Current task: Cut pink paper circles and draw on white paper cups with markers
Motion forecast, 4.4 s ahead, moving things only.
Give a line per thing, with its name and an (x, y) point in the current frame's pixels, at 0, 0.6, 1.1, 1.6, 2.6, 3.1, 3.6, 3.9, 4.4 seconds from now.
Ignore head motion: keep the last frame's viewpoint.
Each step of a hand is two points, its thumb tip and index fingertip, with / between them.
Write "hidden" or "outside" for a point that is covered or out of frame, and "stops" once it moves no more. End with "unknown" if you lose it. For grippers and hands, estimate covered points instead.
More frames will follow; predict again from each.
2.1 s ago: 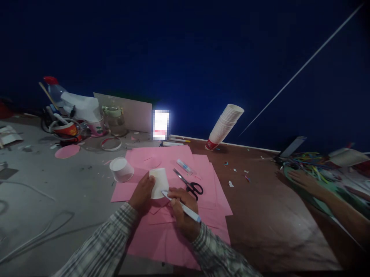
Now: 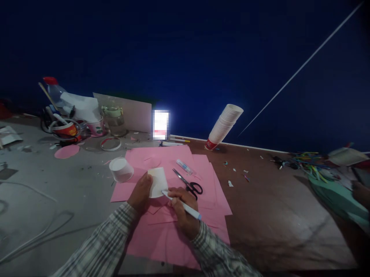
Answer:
white marker with light blue end: (183, 205) (187, 197) (184, 202) (186, 201) (185, 202) (186, 200) (187, 198) (185, 201) (188, 198)
right hand: (174, 198)/(167, 196) (181, 189)/(175, 188) (177, 195)/(170, 194) (180, 194)/(173, 192) (178, 195)/(171, 193) (179, 193)/(172, 192) (180, 191)/(174, 190) (178, 194)/(172, 193) (180, 192)/(174, 191)

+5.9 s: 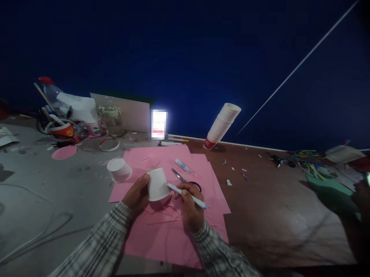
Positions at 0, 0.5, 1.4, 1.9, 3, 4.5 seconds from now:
right hand: (183, 189)/(176, 188) (181, 189)/(175, 188) (182, 189)/(176, 187) (184, 190)/(177, 189) (182, 192)/(176, 190) (178, 195)/(171, 192)

